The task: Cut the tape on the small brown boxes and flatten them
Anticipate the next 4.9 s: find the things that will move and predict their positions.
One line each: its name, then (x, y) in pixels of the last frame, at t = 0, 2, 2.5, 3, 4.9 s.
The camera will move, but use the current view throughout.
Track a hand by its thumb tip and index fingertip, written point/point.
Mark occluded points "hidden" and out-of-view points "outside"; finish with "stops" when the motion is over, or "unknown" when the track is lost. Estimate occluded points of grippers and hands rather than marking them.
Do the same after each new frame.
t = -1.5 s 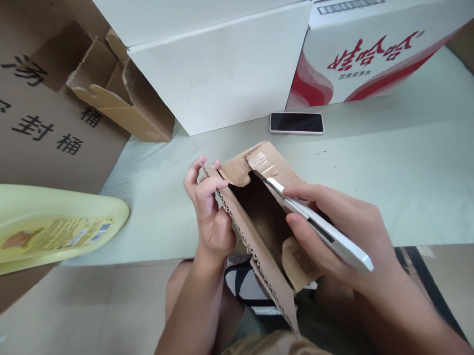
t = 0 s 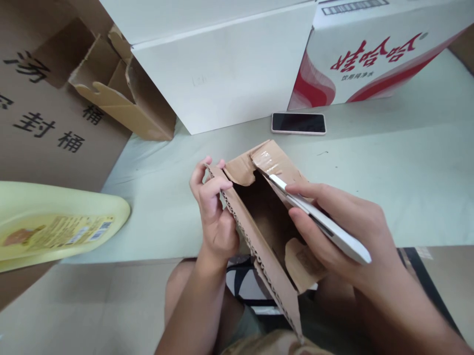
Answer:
white utility knife: (317, 217) (300, 173) (300, 173) hidden hidden
small brown cardboard box: (265, 225) (242, 213) (252, 169) (249, 164) (240, 189)
left hand: (234, 206)/(231, 187) (197, 173)/(193, 185) (214, 176)/(196, 165) (187, 170)/(200, 173) (183, 165)/(188, 169)
right hand: (294, 209)/(283, 196) (303, 194)/(297, 164) (314, 168)/(290, 154) (283, 208)/(305, 136) (318, 161)/(319, 154)

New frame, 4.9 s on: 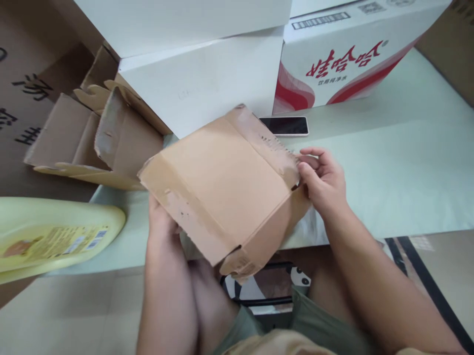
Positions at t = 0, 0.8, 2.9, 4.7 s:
small brown cardboard box: (226, 192) (233, 163) (255, 142) (396, 60)
left hand: (171, 173)/(177, 177) (162, 178)/(165, 173) outside/(387, 339) outside
right hand: (294, 163)/(297, 156) (305, 157)/(301, 155) (317, 153)/(312, 154) (233, 143)/(230, 144)

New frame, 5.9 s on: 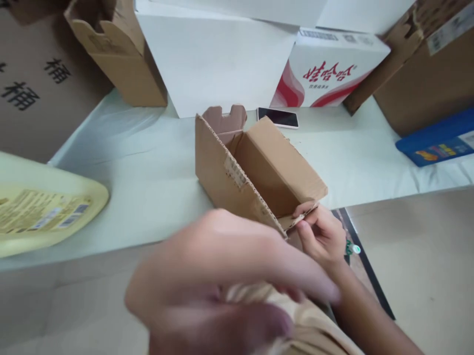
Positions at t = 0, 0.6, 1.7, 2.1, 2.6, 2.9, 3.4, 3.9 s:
white utility knife: (278, 159) (278, 159) (278, 159) (278, 159) (278, 159) (278, 159) (278, 159) (277, 177)
small brown cardboard box: (256, 173) (260, 184) (238, 145) (244, 168) (233, 178) (226, 195) (230, 194) (237, 195)
left hand: (288, 257)/(324, 266) (202, 155)/(216, 152) (162, 154)/(188, 162) (220, 197)/(220, 204) (189, 157)/(180, 129) (191, 158)/(183, 134) (188, 159)/(187, 145) (193, 160)/(194, 146)
right hand: (295, 219)/(303, 235) (297, 193)/(303, 197) (286, 220)/(285, 176) (274, 217)/(263, 209) (258, 209)/(250, 201) (262, 217)/(250, 219) (278, 184)/(273, 176) (282, 183)/(286, 184)

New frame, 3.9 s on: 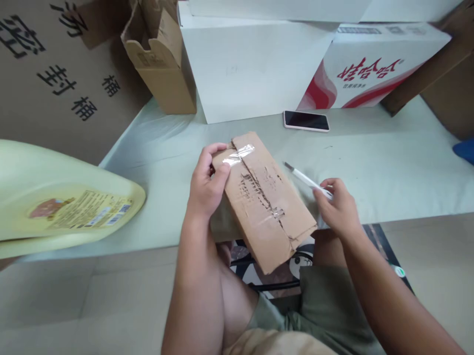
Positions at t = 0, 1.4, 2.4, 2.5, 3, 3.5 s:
white utility knife: (310, 182) (278, 194) (262, 199) (263, 197) (270, 203) (299, 207)
small brown cardboard box: (263, 200) (255, 205) (253, 205) (253, 205) (253, 204) (257, 204)
right hand: (314, 190)/(318, 191) (272, 192)/(262, 184) (261, 198)/(253, 189) (261, 198)/(254, 190) (264, 199)/(259, 191) (288, 215)/(286, 192)

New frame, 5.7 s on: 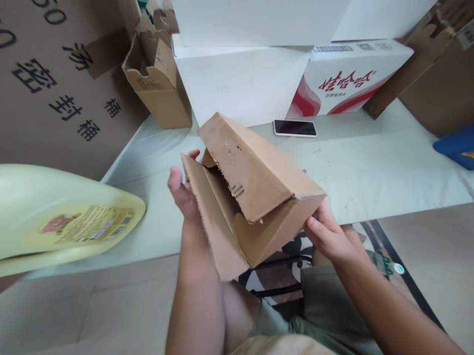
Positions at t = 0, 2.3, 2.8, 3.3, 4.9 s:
small brown cardboard box: (248, 197) (261, 172) outside outside (389, 103)
small brown cardboard box: hidden (149, 117) (149, 117) (149, 117) (175, 154)
right hand: (306, 218)/(294, 193) (334, 206)/(325, 199) (465, 201)/(442, 217) outside (222, 184)/(207, 191)

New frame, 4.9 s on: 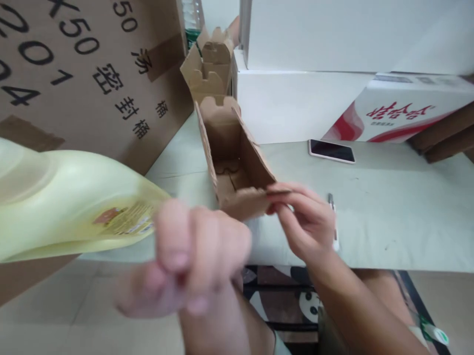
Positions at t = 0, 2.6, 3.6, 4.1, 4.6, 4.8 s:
small brown cardboard box: (233, 163) (296, 231) (296, 222) (278, 210) (380, 236) (337, 230)
right hand: (277, 201)/(263, 207) (360, 274)/(365, 275) (345, 254)/(327, 226) (353, 249)/(347, 218) (414, 264)/(472, 235) (374, 244)/(370, 215)

